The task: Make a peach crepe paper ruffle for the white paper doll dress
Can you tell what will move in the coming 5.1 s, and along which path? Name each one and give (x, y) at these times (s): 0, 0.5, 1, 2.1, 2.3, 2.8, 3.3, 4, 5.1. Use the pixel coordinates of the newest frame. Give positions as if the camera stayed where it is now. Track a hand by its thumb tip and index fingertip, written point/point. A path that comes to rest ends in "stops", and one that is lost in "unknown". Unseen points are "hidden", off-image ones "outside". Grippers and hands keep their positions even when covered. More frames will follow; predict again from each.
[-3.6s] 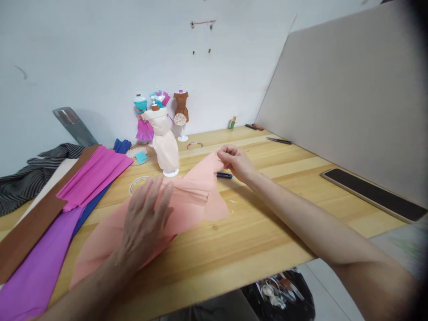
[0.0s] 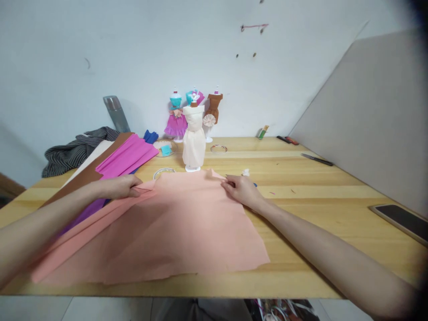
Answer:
peach crepe paper sheet: (173, 232) (171, 222) (178, 226) (173, 223) (175, 223) (174, 222) (187, 225) (207, 227) (216, 229)
left hand: (137, 196)/(131, 192) (145, 178)/(133, 185) (146, 204)/(134, 207) (131, 187)/(117, 190) (140, 185)/(130, 193) (131, 190)/(126, 193) (153, 195)/(140, 200) (183, 210)/(196, 209) (189, 233)/(180, 240)

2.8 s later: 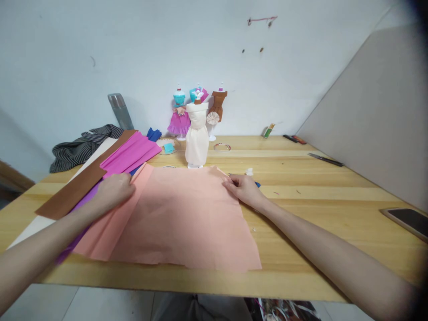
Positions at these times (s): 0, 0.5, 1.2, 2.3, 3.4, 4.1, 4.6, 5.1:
peach crepe paper sheet: (176, 218) (188, 222) (208, 224) (217, 227) (234, 220) (205, 211) (198, 218) (201, 227)
blue thread snips: (257, 185) (257, 185) (257, 185) (257, 185) hidden (238, 177) (241, 179) (236, 180)
left hand: (134, 186)/(129, 189) (156, 191)/(143, 196) (185, 207)/(198, 206) (190, 230)/(182, 236) (207, 215)/(213, 215) (194, 229)/(195, 234) (220, 240)/(214, 218) (222, 249)/(213, 221)
right hand: (224, 183)/(236, 189) (225, 183)/(236, 189) (224, 181)/(232, 189) (227, 176)/(235, 184) (226, 177)/(231, 184) (239, 182)/(235, 180) (250, 182)/(241, 179) (246, 183)/(236, 179)

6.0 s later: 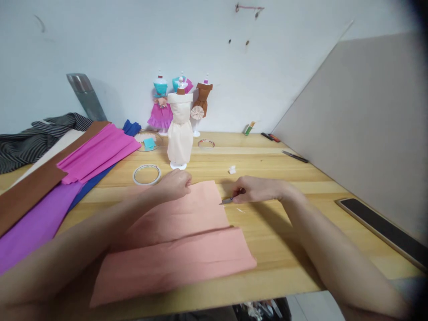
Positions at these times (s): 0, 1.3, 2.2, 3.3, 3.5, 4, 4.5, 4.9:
peach crepe paper sheet: (174, 239) (176, 238) (177, 235) (173, 234) (172, 233) (174, 226) stops
blue thread snips: (229, 200) (221, 190) (221, 189) (219, 188) (219, 189) (222, 188) stops
left hand: (183, 189)/(184, 190) (189, 183)/(182, 188) (189, 183)/(182, 188) (202, 186)/(191, 187) (202, 184)/(199, 186) (204, 181)/(200, 184) stops
right hand: (234, 203)/(242, 204) (218, 188)/(226, 197) (220, 187)/(225, 198) (219, 188)/(224, 197) (218, 187)/(224, 197) (223, 188)/(234, 194) (223, 185)/(237, 191) (223, 185)/(224, 193)

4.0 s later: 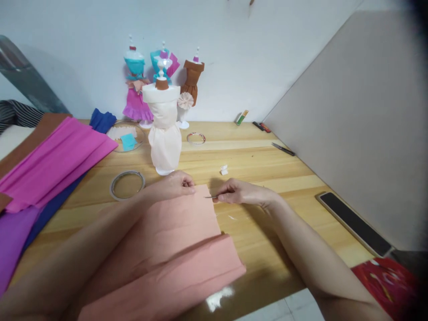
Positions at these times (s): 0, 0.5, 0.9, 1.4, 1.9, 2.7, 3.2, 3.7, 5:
blue thread snips: (215, 197) (214, 195) (215, 196) (215, 195) (217, 194) (213, 195) (201, 225) (198, 254) (200, 247)
left hand: (194, 191)/(190, 194) (196, 191)/(190, 194) (195, 191)/(189, 194) (196, 191)/(189, 194) (198, 189)/(187, 192) (200, 286)/(192, 273) (177, 319)/(177, 277) unknown
right hand: (216, 201)/(227, 205) (216, 197)/(230, 201) (216, 197)/(216, 202) (218, 198)/(220, 203) (219, 198)/(226, 202) (217, 199)/(216, 199) (196, 241)/(205, 233) (205, 266)/(199, 261) (200, 248)/(199, 249)

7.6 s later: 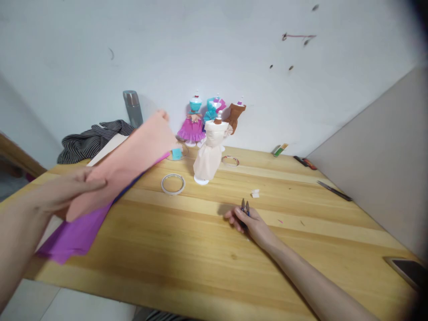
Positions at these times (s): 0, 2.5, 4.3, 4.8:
peach crepe paper sheet: hidden (103, 162) (110, 160) (98, 116)
blue thread snips: (245, 213) (246, 212) (222, 207) (226, 209)
folded hot pink crepe paper: (163, 157) (150, 150) (145, 164) (145, 164)
right hand: (233, 207)/(226, 218) (233, 208)/(227, 219) (210, 206)/(206, 219) (214, 204)/(205, 212)

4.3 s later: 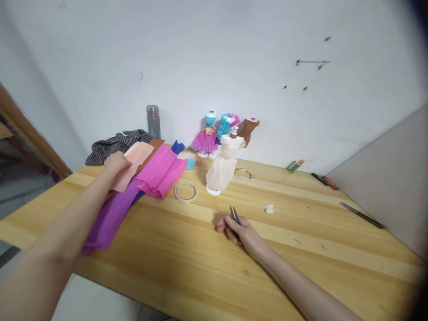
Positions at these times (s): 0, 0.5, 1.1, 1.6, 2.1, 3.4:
peach crepe paper sheet: (132, 164) (135, 127) (221, 221) (225, 241) (221, 263) (227, 250)
blue thread snips: (235, 218) (240, 220) (251, 220) (252, 225) (249, 225) (265, 213)
left hand: (132, 160)/(125, 159) (133, 128)/(134, 130) (230, 220)/(228, 209) (214, 216)/(231, 220) (223, 239)/(228, 234) (217, 223)/(223, 218)
right hand: (224, 215)/(218, 228) (228, 214)/(218, 222) (233, 220)/(235, 224) (235, 226)/(242, 237) (238, 226)/(243, 236) (250, 216)/(251, 217)

